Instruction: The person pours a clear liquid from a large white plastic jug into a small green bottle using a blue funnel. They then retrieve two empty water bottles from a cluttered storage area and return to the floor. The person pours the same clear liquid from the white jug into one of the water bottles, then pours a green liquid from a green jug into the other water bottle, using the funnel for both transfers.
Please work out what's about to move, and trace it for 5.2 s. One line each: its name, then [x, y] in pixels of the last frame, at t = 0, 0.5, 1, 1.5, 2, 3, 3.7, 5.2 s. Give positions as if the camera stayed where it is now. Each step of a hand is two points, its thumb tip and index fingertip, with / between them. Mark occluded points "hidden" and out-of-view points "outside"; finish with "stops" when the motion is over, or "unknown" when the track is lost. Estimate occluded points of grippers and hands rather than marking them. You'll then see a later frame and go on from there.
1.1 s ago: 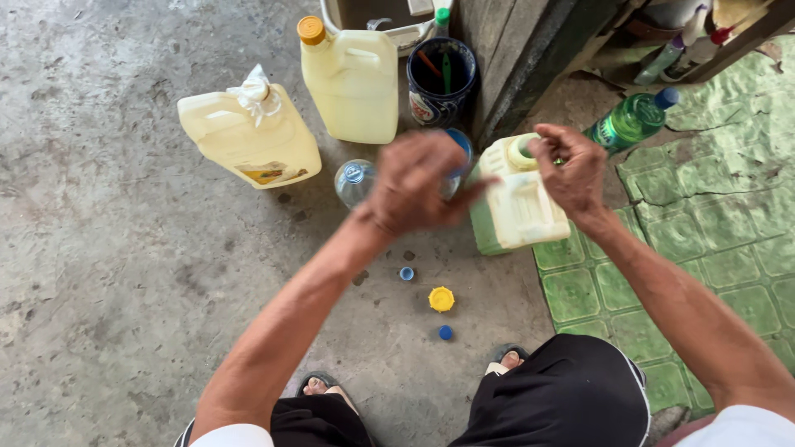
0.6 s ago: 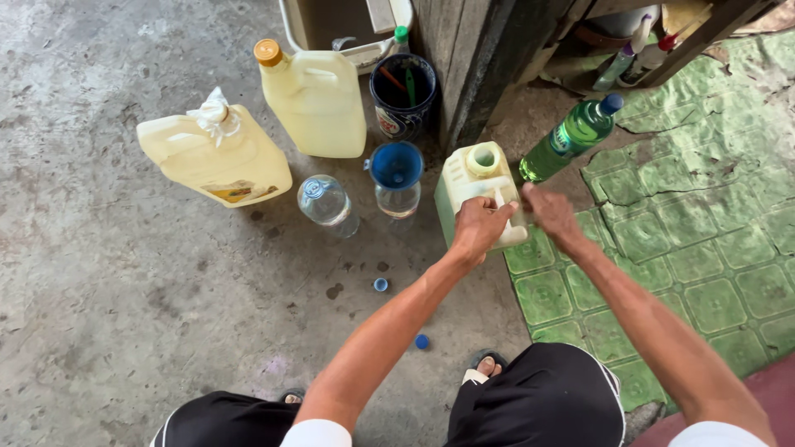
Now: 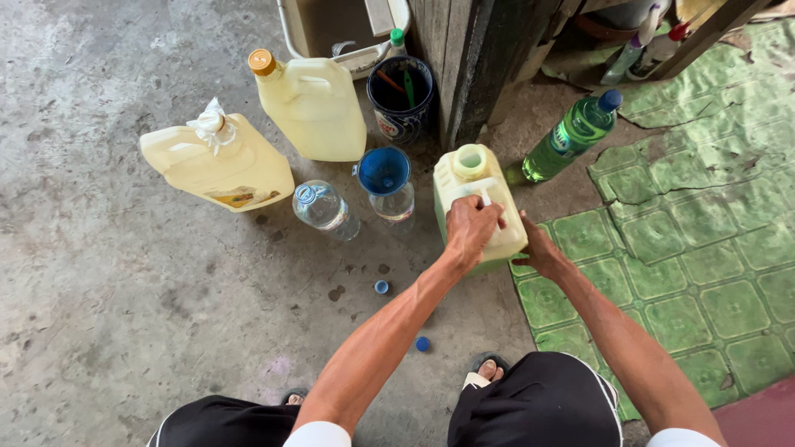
open white plastic jug of greenish liquid: [478, 209] [495, 211] [478, 221] [489, 220] [494, 222] [503, 221] [510, 217] [518, 217]
left hand: [501, 204]/[499, 214] [507, 211]/[505, 230] [435, 222]/[442, 239] [426, 220]/[435, 236] stops
right hand: [524, 213]/[504, 223] [527, 212]/[494, 206] [542, 208]/[512, 209] [562, 206]/[538, 207] [569, 209]/[552, 210] [585, 205]/[568, 209] [601, 198]/[584, 203] [608, 193]/[595, 200]

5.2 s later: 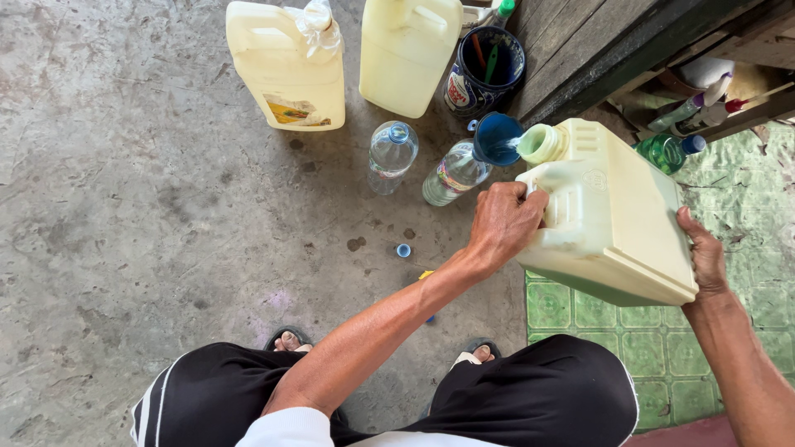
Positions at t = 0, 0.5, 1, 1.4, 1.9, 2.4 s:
right hand: [685, 211]/[656, 212] [687, 209]/[656, 209] [685, 207]/[657, 206] [689, 205]/[660, 204] [691, 202]/[663, 201] [696, 197]/[666, 197]

